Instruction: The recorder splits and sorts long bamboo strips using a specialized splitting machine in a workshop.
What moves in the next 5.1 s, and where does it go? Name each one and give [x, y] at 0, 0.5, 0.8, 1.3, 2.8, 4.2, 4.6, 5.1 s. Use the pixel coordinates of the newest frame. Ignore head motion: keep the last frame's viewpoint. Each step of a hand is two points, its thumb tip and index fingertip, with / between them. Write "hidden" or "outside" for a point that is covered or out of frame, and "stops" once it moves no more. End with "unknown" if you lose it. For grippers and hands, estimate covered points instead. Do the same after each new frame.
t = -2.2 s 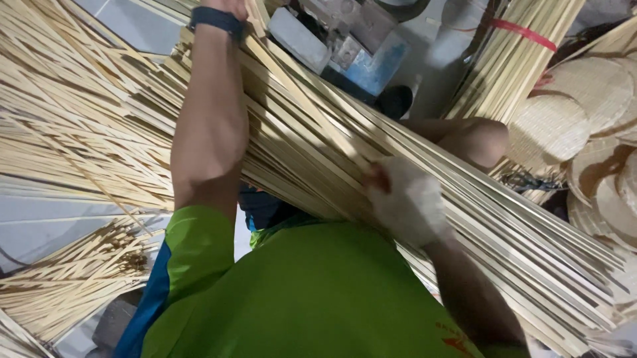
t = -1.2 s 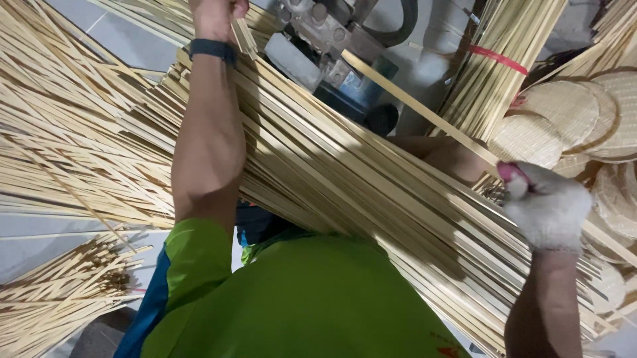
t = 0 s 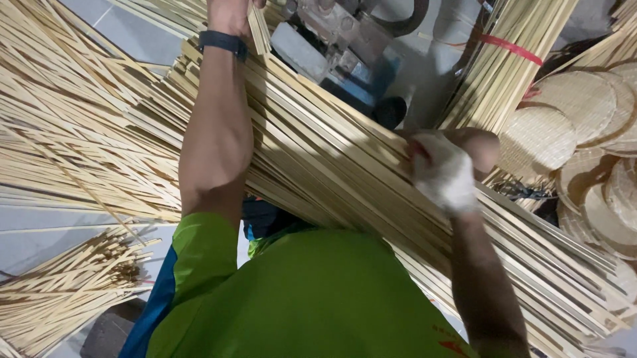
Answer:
bunch of split bamboo strips: hidden [252, 23] [260, 29] [263, 30] outside [246, 7] [238, 5] [243, 25]
long bamboo strip: [418, 151] [483, 137] [484, 141] [377, 69] hidden hidden hidden hidden
long bamboo strip: hidden hidden hidden hidden [474, 137] outside hidden hidden
long bamboo strip: hidden hidden hidden hidden hidden [408, 170] [491, 167] [476, 145]
right hand: [419, 143]/[411, 142] [447, 102]/[441, 107] [415, 87]/[416, 96] [374, 114]/[388, 96] [495, 148]/[490, 152] [418, 163]/[418, 162] [518, 175]/[522, 169] [494, 154]/[492, 160]

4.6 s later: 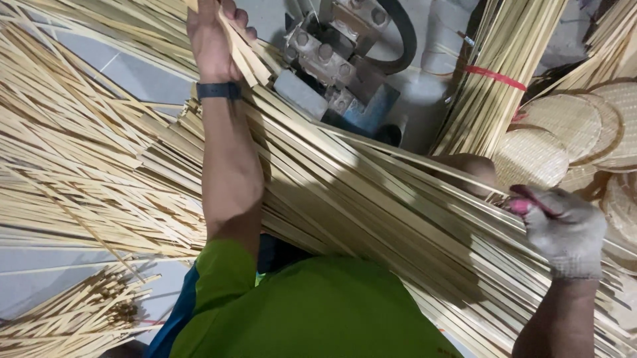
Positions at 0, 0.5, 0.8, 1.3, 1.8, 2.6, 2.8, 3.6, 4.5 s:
bunch of split bamboo strips: [241, 52] [245, 69] [256, 66] [264, 71] [240, 60] [257, 72] [260, 72] [242, 59] [260, 71]
long bamboo strip: [488, 190] [471, 169] [456, 150] [383, 105] [266, 30] hidden hidden hidden hidden
long bamboo strip: hidden hidden hidden hidden [471, 188] [447, 146] [449, 149] [267, 32] hidden
long bamboo strip: hidden hidden hidden hidden hidden hidden hidden [472, 185] [451, 146]
left hand: outside/[216, 0] outside/[227, 12] outside [249, 1]/[257, 14] [206, 3]/[221, 5] outside [250, 1]/[247, 9] [201, 1]/[218, 1] [251, 8]/[255, 11]
right hand: [515, 197]/[517, 191] [489, 177]/[488, 184] [480, 163]/[481, 165] [424, 168]/[422, 164] [496, 190]/[490, 191] [470, 154]/[470, 159] [470, 165]/[476, 168] [520, 198]/[560, 210] [479, 162]/[490, 165]

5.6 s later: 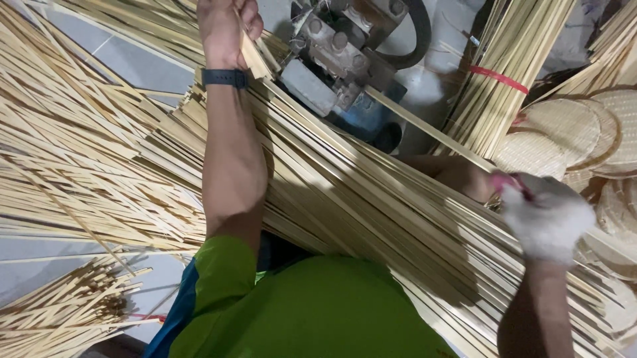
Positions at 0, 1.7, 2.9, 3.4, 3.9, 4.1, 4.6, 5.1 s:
bunch of split bamboo strips: [253, 52] hidden [267, 60] [245, 43] [247, 51] [248, 54] [262, 61] [263, 61]
long bamboo strip: hidden [499, 168] hidden [273, 20] hidden hidden hidden hidden
long bamboo strip: hidden hidden hidden [414, 171] [511, 168] [481, 167] [466, 151] [285, 17]
right hand: [518, 178]/[523, 207] [540, 191]/[536, 190] [408, 162]/[401, 157] [416, 168]/[409, 161] [568, 208]/[565, 207] [505, 178]/[524, 209] [490, 179]/[510, 182] [405, 161]/[400, 156]

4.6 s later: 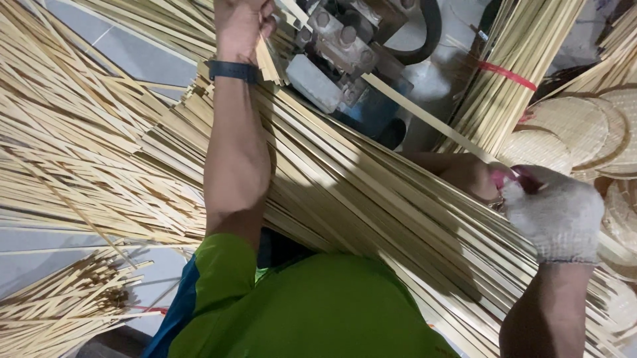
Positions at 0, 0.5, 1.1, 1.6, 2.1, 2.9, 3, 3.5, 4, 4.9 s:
bunch of split bamboo strips: [267, 56] [268, 55] [258, 45] [271, 53] [275, 54] [254, 48] [256, 49] [268, 57] [273, 55] [252, 47]
long bamboo strip: [476, 151] [291, 10] hidden hidden hidden hidden hidden hidden hidden hidden
long bamboo strip: hidden [405, 160] [514, 171] [476, 150] [405, 105] hidden hidden hidden hidden hidden
long bamboo strip: hidden hidden hidden hidden hidden [506, 165] [509, 158] [474, 154] [437, 129] hidden
right hand: [500, 180]/[520, 184] [413, 160]/[407, 155] [567, 207]/[560, 209] [491, 167]/[497, 169] [435, 172]/[435, 174] [560, 201]/[556, 198] [576, 203]/[571, 205] [506, 171]/[513, 175] [473, 166]/[475, 169] [592, 218]/[583, 212]

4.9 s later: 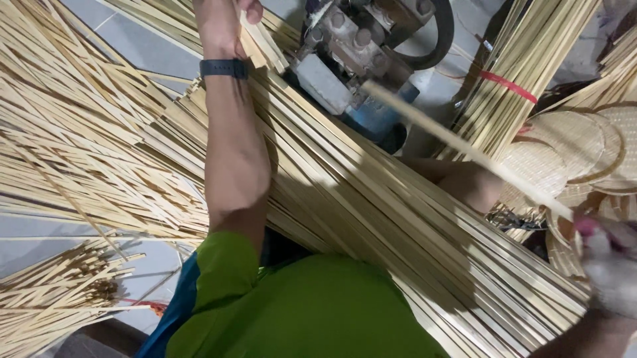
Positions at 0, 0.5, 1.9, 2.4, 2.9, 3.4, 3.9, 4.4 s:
bunch of split bamboo strips: [261, 42] [275, 55] [270, 37] [271, 45] [272, 54] [280, 55] [272, 50] hidden
long bamboo strip: [518, 182] [480, 162] hidden hidden hidden hidden hidden hidden
long bamboo strip: hidden hidden [428, 201] [519, 197] [483, 162] [443, 135] hidden hidden
long bamboo strip: hidden hidden hidden hidden hidden hidden [467, 195] [481, 166]
left hand: outside outside outside/[244, 0] unknown
right hand: [588, 231]/[579, 224] [513, 186]/[526, 186] [435, 192]/[428, 185] [568, 237]/[562, 232] [504, 182]/[518, 182] [477, 179]/[484, 180] [489, 202]/[486, 203] [503, 179]/[499, 176]

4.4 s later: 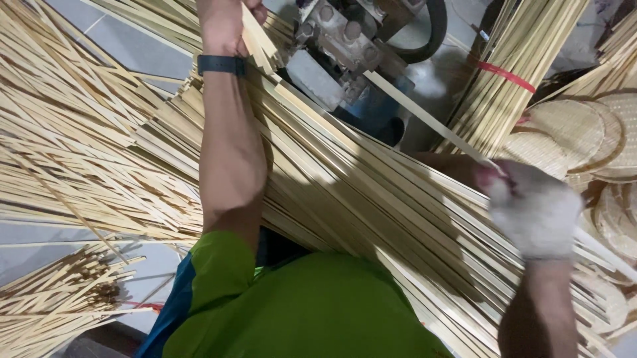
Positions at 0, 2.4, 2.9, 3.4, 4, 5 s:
bunch of split bamboo strips: hidden hidden [272, 38] [255, 35] [269, 42] hidden
long bamboo strip: hidden [438, 124] [310, 6] hidden hidden hidden
long bamboo strip: hidden hidden [435, 183] [515, 170] [485, 155] hidden
right hand: [500, 170]/[496, 167] [460, 162]/[475, 154] [442, 180]/[437, 184] [554, 205]/[558, 205] [517, 179]/[529, 187] [427, 185]/[430, 179]

